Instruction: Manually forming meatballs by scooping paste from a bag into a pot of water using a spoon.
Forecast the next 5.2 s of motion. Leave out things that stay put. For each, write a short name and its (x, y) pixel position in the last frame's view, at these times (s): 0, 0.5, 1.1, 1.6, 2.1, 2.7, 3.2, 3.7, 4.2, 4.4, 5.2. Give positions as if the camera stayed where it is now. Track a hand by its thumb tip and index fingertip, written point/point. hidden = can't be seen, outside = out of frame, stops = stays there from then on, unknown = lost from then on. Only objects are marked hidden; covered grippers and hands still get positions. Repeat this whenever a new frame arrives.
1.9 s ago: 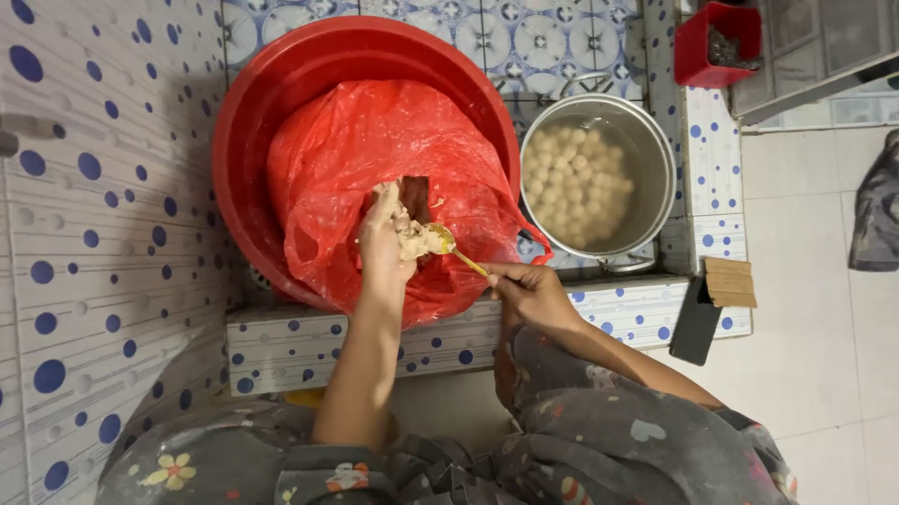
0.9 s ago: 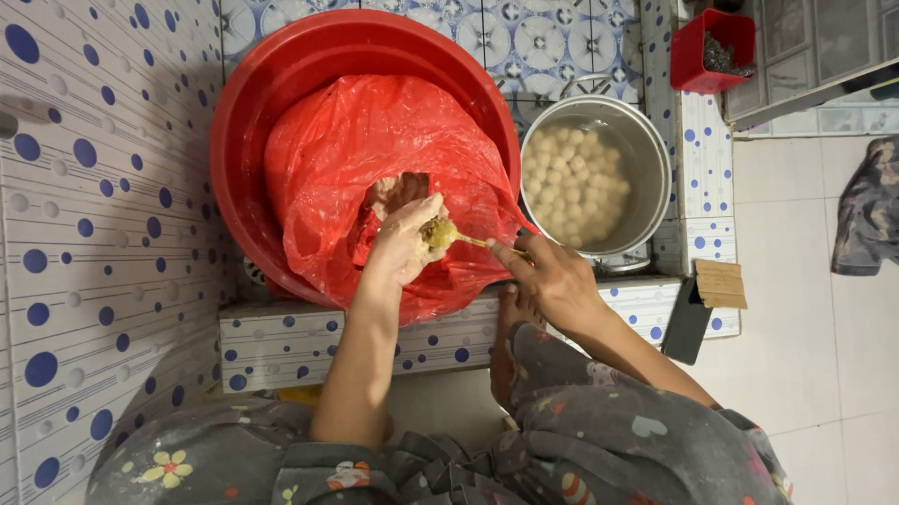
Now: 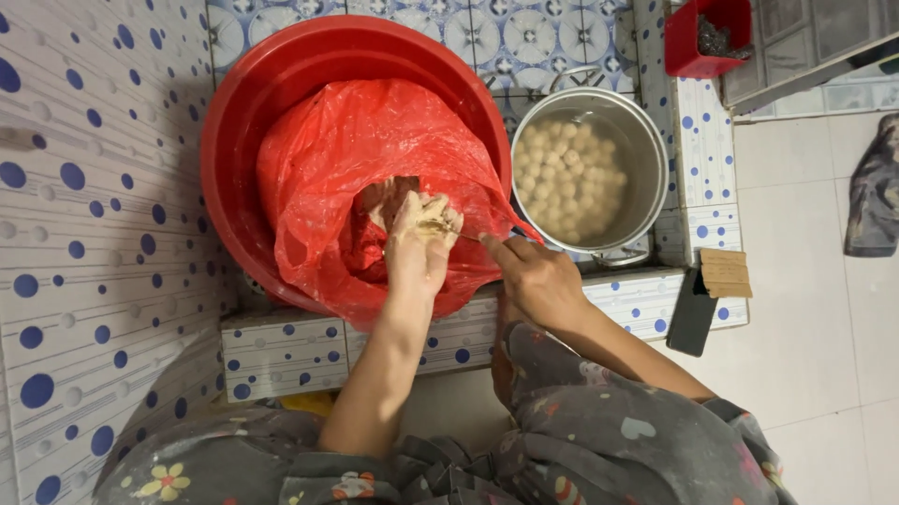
gold metal spoon: (459, 236) (502, 215) (508, 210) (506, 212) (506, 213) (505, 213) (504, 214) (505, 211) (484, 202) (472, 210) (484, 210)
handful of beige meat paste: (433, 219) (406, 211) (412, 212) (411, 210) (406, 221) (415, 217) (412, 221) (408, 226) (418, 219) (419, 223) (425, 225)
left hand: (402, 198)/(422, 200) (442, 203)/(421, 203) (448, 211)/(443, 202) (451, 214)/(432, 209) (445, 218)/(430, 218) (454, 216)/(444, 198) (407, 210)/(392, 209) (448, 230)/(432, 230) (462, 227)/(440, 212) (451, 235)/(435, 215) (469, 232)/(446, 207)
right hand: (507, 257)/(486, 241) (537, 248)/(527, 233) (538, 244)/(529, 228) (534, 246)/(528, 231) (535, 246)/(528, 232) (534, 248)/(526, 232) (533, 248)/(525, 232) (537, 245)/(530, 229) (538, 240)/(521, 227) (538, 246)/(515, 233) (546, 245)/(522, 232)

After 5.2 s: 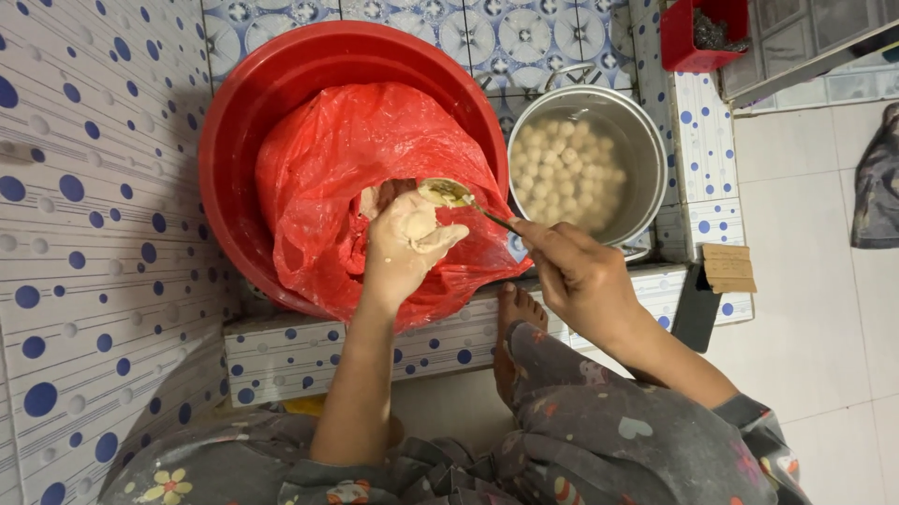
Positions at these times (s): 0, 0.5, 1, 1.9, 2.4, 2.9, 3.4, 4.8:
gold metal spoon: (476, 208) (465, 227) (484, 235) (621, 163) (626, 159) (488, 206) (458, 226) (484, 205)
handful of beige meat paste: (420, 224) (420, 235) (413, 226) (416, 223) (414, 224) (407, 211) (392, 213) hidden
beige meatball: hidden (422, 224) (460, 222) hidden hidden hidden hidden hidden
left hand: (464, 230)/(440, 205) (457, 228)/(449, 226) (427, 232)/(424, 226) (438, 223)/(427, 232) (438, 224)/(427, 233) (439, 207)/(419, 191) (419, 212)/(413, 201) (380, 273)/(389, 264)
right hand: (539, 242)/(515, 229) (521, 254)/(497, 245) (529, 252)/(517, 244) (635, 185)/(631, 177) (637, 181)/(632, 173) (532, 235)/(518, 225) (505, 256)/(492, 247) (524, 241)/(511, 225)

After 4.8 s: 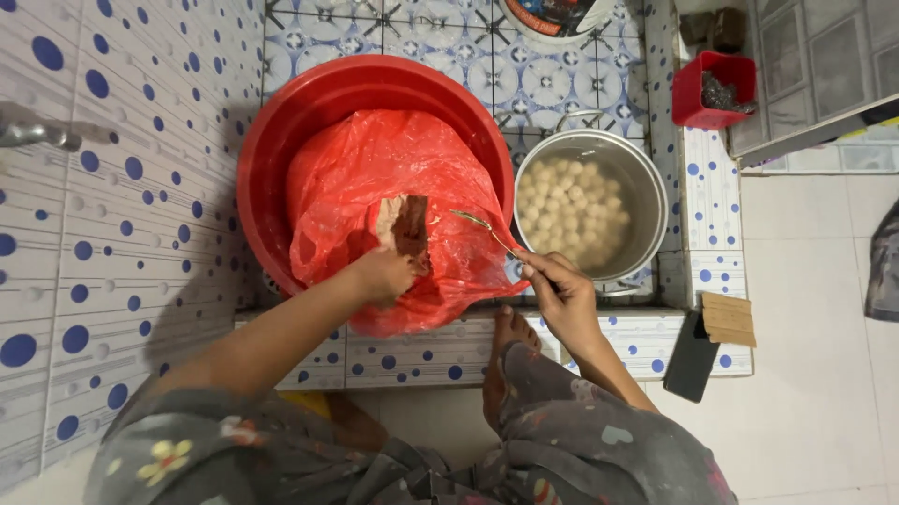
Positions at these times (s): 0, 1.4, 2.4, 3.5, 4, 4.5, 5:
gold metal spoon: (492, 233) (467, 228) hidden (469, 277) (481, 251) (512, 239) (506, 240)
left hand: (389, 290)/(399, 282) (415, 254)/(404, 235) (436, 328)/(440, 309) (453, 260)/(431, 207) (424, 235)/(423, 229) (449, 245)/(438, 235) (452, 243)/(446, 243)
right hand: (526, 270)/(515, 253) (495, 253)/(474, 239) (474, 274)/(466, 273) (499, 290)/(496, 290) (514, 284)/(504, 268) (553, 274)/(534, 257) (540, 267)/(527, 253)

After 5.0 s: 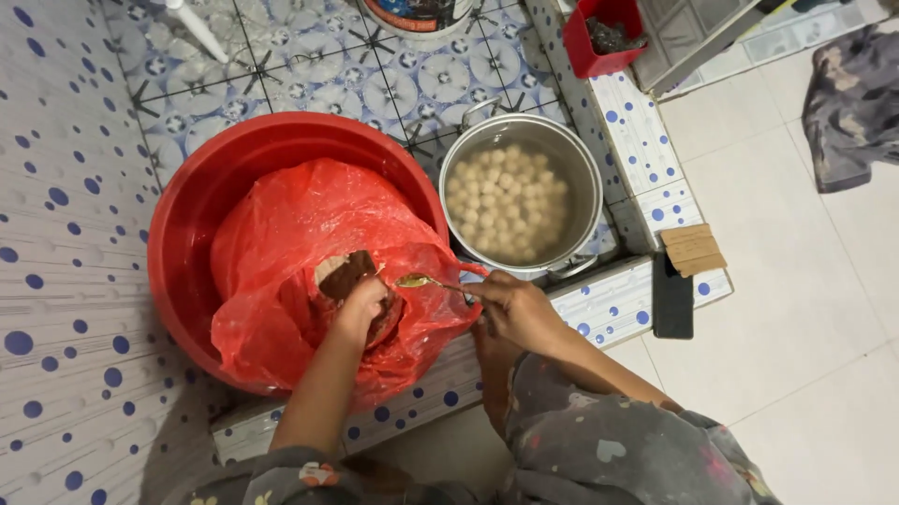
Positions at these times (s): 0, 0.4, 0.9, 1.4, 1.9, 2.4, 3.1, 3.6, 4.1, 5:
gold metal spoon: (435, 283) (438, 282) (425, 285) (392, 286) (400, 293) (404, 292) (403, 284) (406, 273) (365, 293) (445, 268)
handful of beige meat paste: (374, 296) (366, 295) (322, 314) (330, 331) (329, 321) (333, 318) (328, 324) (330, 324) (337, 318) (348, 301)
beige meatball: hidden hidden hidden hidden hidden hidden hidden hidden (324, 307) (421, 254)
left hand: (402, 274)/(397, 275) (371, 267)/(365, 276) (333, 288)/(334, 299) (352, 306)/(333, 284) (344, 290)/(339, 280) (278, 285)/(335, 293) (323, 291)/(331, 315) (353, 300)/(339, 316) (365, 297)/(346, 291) (366, 291)/(351, 275)
right hand: (478, 299)/(460, 289) (478, 300)/(462, 291) (470, 302)/(450, 289) (419, 290)/(414, 290) (440, 297)/(433, 296) (449, 311)/(434, 302) (450, 312)/(439, 300) (455, 300)/(442, 284) (431, 317)/(407, 307) (489, 292)/(480, 298)

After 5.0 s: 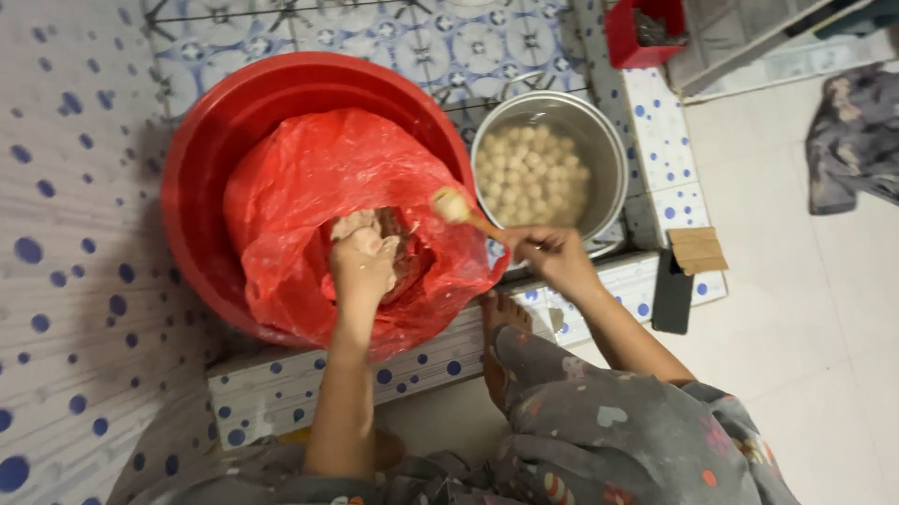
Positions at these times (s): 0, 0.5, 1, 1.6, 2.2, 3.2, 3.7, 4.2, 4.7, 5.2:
gold metal spoon: (475, 222) (566, 184) (444, 274) (438, 278) (444, 273) (440, 272) (440, 272) (445, 248) (409, 234) (406, 253)
left hand: (390, 241)/(376, 225) (387, 231)/(379, 251) (344, 219)/(357, 226) (375, 228)/(370, 211) (355, 228)/(375, 236) (410, 247)/(394, 236) (397, 247)/(390, 236) (411, 239)/(382, 245) (415, 249)/(390, 238) (401, 246)/(390, 239)
right hand: (516, 249)/(508, 254) (586, 214)/(576, 201) (480, 282)/(466, 278) (481, 290)/(468, 285) (484, 287)/(471, 282) (480, 289)/(468, 282) (483, 287)/(470, 281) (489, 270)/(477, 260) (477, 261)/(456, 253) (459, 275)/(440, 268)

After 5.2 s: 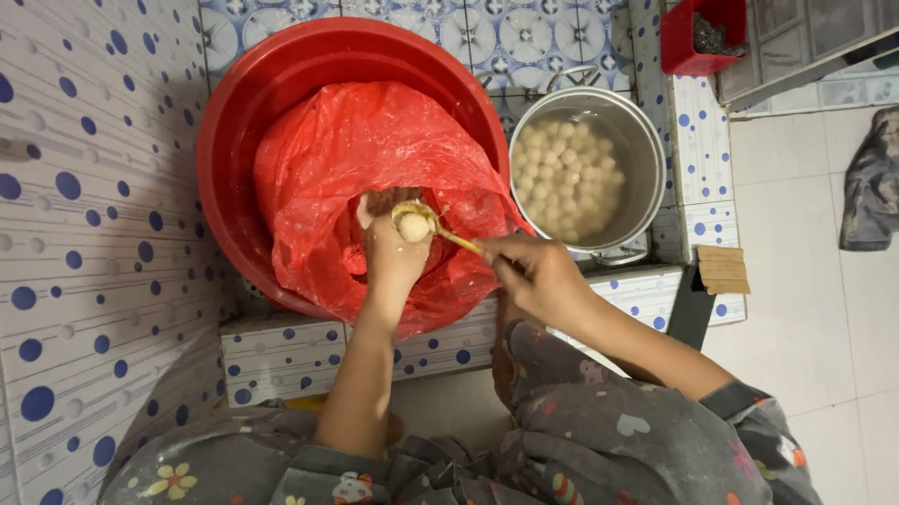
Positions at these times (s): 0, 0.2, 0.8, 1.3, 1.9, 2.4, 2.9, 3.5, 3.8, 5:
gold metal spoon: (444, 233) (463, 233) (547, 170) (554, 160) (476, 258) (475, 271) (475, 261) (473, 262) (471, 262) (443, 243)
handful of beige meat paste: (405, 237) (403, 227) (410, 229) (414, 239) (420, 222) (403, 233) (413, 236) (413, 243) stops
beige meatball: (413, 226) (438, 221) hidden hidden hidden hidden hidden hidden hidden hidden
left hand: (433, 226)/(423, 218) (421, 225)/(420, 217) (432, 222)/(424, 232) (447, 206)/(411, 233) (484, 263)/(464, 219) (434, 209)/(406, 226) (442, 212)/(431, 205) (432, 212)/(430, 211) (441, 229)/(427, 229) (428, 232)/(422, 233)
right hand: (496, 261)/(477, 252) (515, 259)/(496, 250) (567, 196)/(563, 185) (579, 199)/(574, 181) (514, 269)/(502, 263) (515, 288)/(501, 283) (518, 280)/(504, 273) (517, 283)/(503, 273) (515, 283)/(500, 274) (494, 270)/(474, 260)

